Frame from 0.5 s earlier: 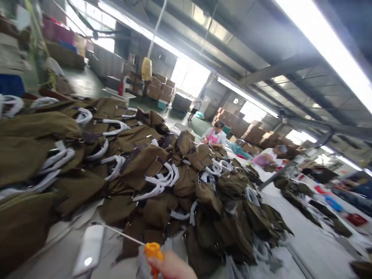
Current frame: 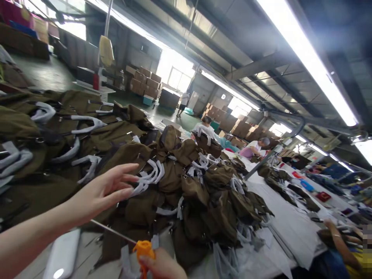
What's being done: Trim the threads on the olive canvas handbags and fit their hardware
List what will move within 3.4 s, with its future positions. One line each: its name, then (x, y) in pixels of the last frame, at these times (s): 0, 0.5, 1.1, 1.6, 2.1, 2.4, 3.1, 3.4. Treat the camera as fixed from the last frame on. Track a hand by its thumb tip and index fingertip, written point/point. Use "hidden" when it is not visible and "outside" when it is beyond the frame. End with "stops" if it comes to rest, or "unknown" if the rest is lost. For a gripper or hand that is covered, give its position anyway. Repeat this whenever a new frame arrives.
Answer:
orange air blow gun: (144, 251) (139, 230) (124, 234) (110, 237) stops
right hand: (141, 260)/(141, 272) (140, 232)/(142, 244) outside unknown

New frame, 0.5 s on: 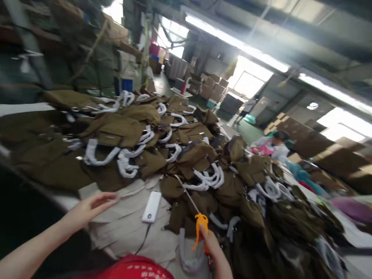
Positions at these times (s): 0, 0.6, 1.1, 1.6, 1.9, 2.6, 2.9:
orange air blow gun: (201, 225) (193, 221) (186, 217) stops
olive canvas handbag: (110, 130) (100, 126) (106, 142) (116, 171) (119, 197) (98, 221) (105, 225)
right hand: (199, 226)/(198, 237) (112, 154)/(115, 151) unknown

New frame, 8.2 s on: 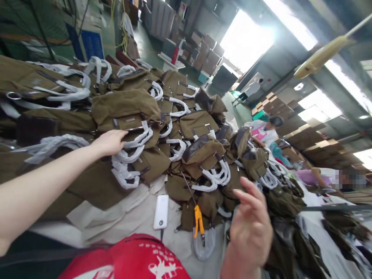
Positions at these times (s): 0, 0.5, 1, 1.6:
olive canvas handbag: (151, 164) (151, 164) (137, 210) (174, 189)
left hand: (126, 142)/(127, 133) (120, 141)/(119, 143) (164, 181)/(159, 183) (161, 215)/(161, 187)
right hand: (244, 215)/(232, 192) (196, 206)/(184, 207) (170, 194)/(162, 173) (198, 220)/(194, 209)

